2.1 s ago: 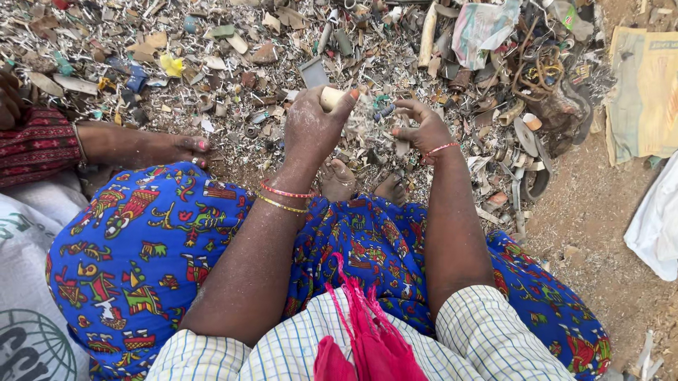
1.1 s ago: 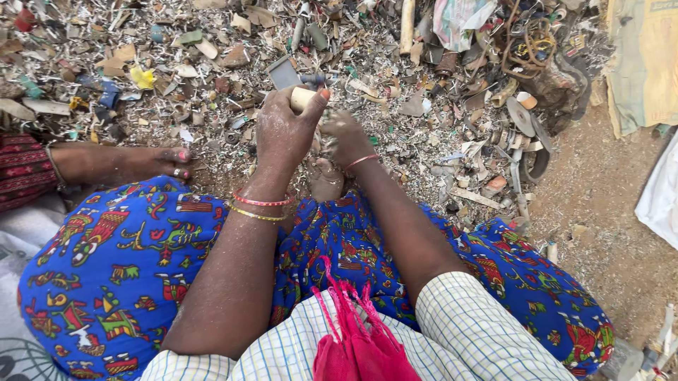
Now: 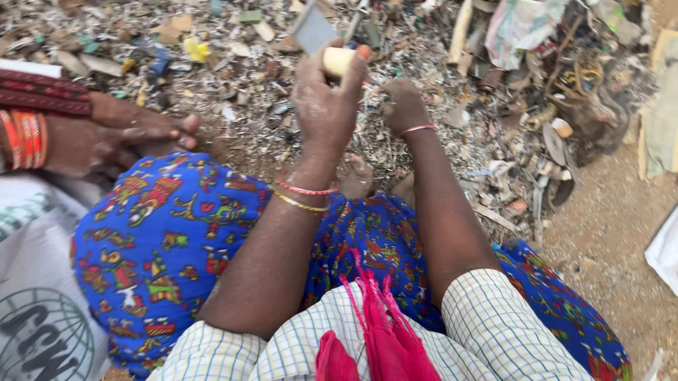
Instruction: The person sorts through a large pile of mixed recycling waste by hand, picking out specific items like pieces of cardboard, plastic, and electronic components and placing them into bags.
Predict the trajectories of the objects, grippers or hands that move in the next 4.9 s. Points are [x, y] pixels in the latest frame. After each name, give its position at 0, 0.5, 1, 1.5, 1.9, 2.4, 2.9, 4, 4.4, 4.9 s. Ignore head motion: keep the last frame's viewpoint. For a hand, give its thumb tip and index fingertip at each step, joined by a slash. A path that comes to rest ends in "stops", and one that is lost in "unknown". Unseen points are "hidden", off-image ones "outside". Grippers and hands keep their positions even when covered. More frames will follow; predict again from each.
cream plastic pipe piece: [338, 61] [351, 79] [361, 94] [371, 98] hidden hidden hidden hidden hidden hidden
flat grey plastic piece: [314, 30] [327, 53] [348, 74] [363, 69] [353, 73] [344, 63] [344, 64] [346, 64] [343, 62] [336, 64]
left hand: [367, 55]/[340, 49] [372, 74]/[354, 84] [381, 99]/[364, 87] [398, 92]/[379, 90] [379, 95]/[379, 93] [372, 85]/[366, 80] [371, 84]/[366, 79] [376, 87]/[367, 81] [373, 86]/[365, 80] [361, 86]/[354, 78]
right hand: [383, 105]/[383, 86] [388, 130]/[380, 123] [428, 116]/[431, 98] [394, 121]/[385, 97] [379, 105]/[383, 92] [446, 98]/[455, 81] [391, 111]/[382, 106] [408, 102]/[427, 93] [368, 132]/[385, 108] [476, 123]/[495, 93]

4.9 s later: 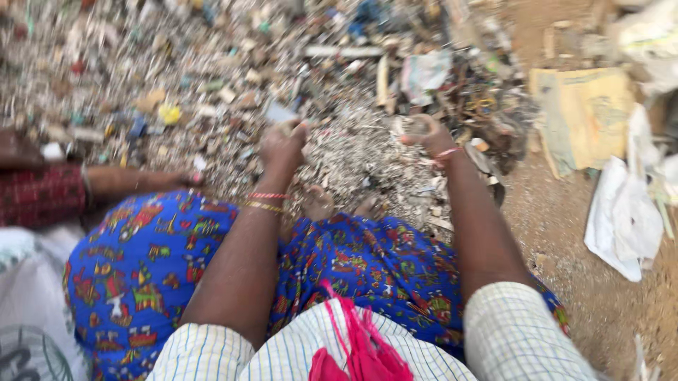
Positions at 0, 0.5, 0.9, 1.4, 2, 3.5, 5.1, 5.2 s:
flat grey plastic piece: [280, 113] [250, 146] [267, 152] [290, 116] [253, 142] hidden hidden hidden
tangle of thin wire scraps: [415, 127] [575, 260] [528, 364] hidden hidden hidden hidden hidden
left hand: [303, 127]/[298, 122] [273, 159]/[261, 162] [268, 150]/[269, 146] [292, 133]/[285, 136] [270, 141]/[266, 135] unknown
right hand: [405, 142]/[417, 118] [569, 253]/[572, 242] [539, 332]/[546, 323] [548, 187]/[553, 176] [272, 155]/[265, 134] [215, 191]/[171, 148] [343, 198]/[329, 171] [338, 193]/[321, 176]

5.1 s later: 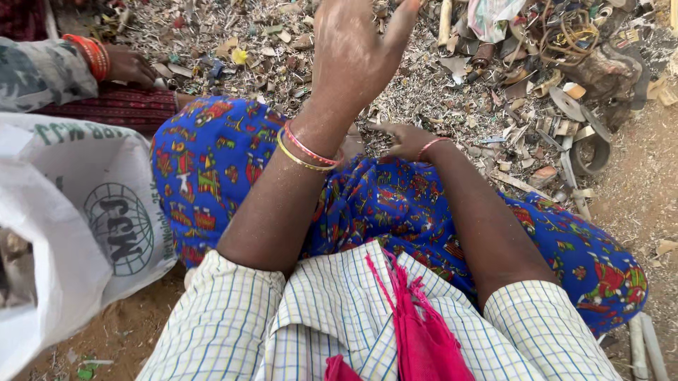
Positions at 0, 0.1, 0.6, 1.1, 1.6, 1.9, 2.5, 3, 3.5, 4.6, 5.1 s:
right hand: [392, 159]/[381, 134] [387, 154]/[373, 137] [330, 113]/[332, 105] [391, 93]/[385, 84] [360, 124]/[349, 108] [414, 110]/[408, 98] [427, 119]/[419, 106] [459, 143]/[462, 137] [455, 99]/[464, 91] [403, 74]/[411, 68] [369, 80]/[376, 66]

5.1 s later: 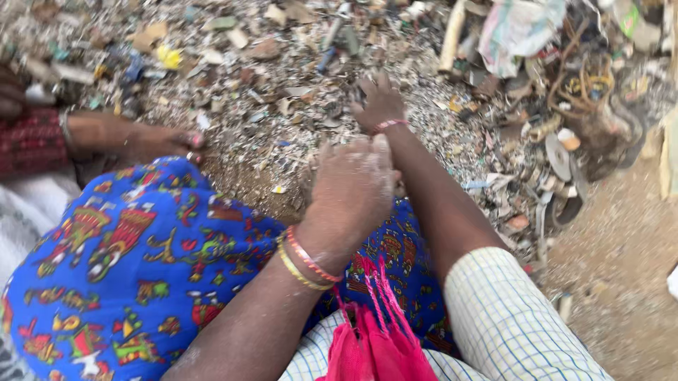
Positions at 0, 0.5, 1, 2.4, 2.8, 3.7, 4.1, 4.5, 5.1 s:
bunch of teal and dark plastic scraps: hidden hidden hidden [398, 163] [360, 120] [357, 118] [360, 112] [420, 143] [455, 206]
left hand: [397, 176]/[376, 147] [377, 184]/[359, 161] [365, 199]/[356, 187] [388, 185]/[384, 147] [368, 130]/[355, 105] [363, 126]/[347, 97] [366, 125]/[348, 96] [410, 163]/[406, 132] [450, 226]/[450, 197]
right hand: [350, 110]/[360, 88] [323, 71]/[323, 42] [368, 119]/[371, 86] [411, 169]/[406, 149] [395, 142]/[411, 113] [424, 152]/[432, 129] [402, 161]/[419, 132] [371, 155]/[378, 135] [386, 129]/[385, 123]

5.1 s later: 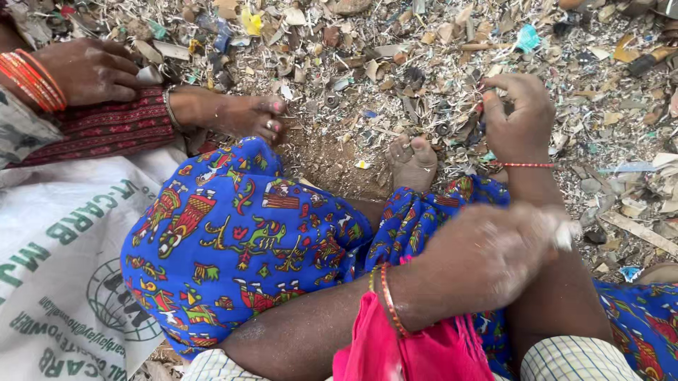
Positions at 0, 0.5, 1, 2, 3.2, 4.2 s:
bunch of teal and dark plastic scraps: [565, 233] [574, 299] [528, 217] [445, 68] [461, 121] [474, 129]
left hand: [549, 257]/[560, 219] [555, 302]/[562, 286] [515, 195]/[522, 175] [454, 77]/[453, 44] [460, 108]/[486, 124] [490, 180]/[486, 93]
right hand: [488, 95]/[488, 87] [527, 100]/[524, 85] [504, 163]/[561, 112] [488, 92]/[516, 72] [474, 92]/[501, 75] [476, 109]/[478, 90]

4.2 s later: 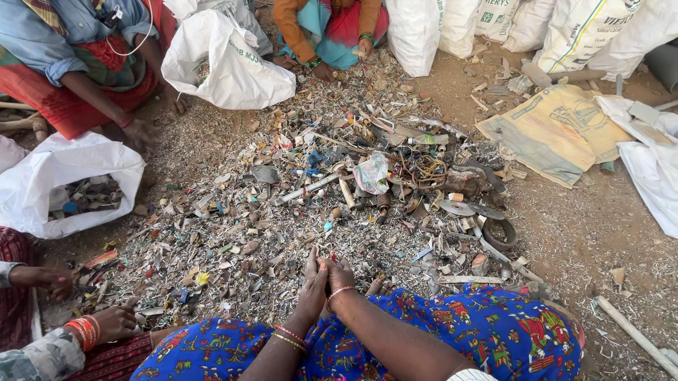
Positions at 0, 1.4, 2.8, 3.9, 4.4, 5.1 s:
bunch of teal and dark plastic scraps: [325, 262] [561, 186] hidden hidden hidden hidden
small round brown piece: [336, 213] hidden hidden [372, 208] hidden hidden
left hand: [325, 265]/[313, 247] [317, 264]/[316, 259] [334, 268]/[330, 264] [294, 229]/[295, 227] [296, 232]/[296, 230] [312, 233]/[310, 231]
right hand: [323, 257]/[331, 257] [586, 174]/[577, 173] [611, 303]/[649, 295] [374, 216]/[370, 203] [329, 236]/[326, 232] [381, 233]/[381, 229]

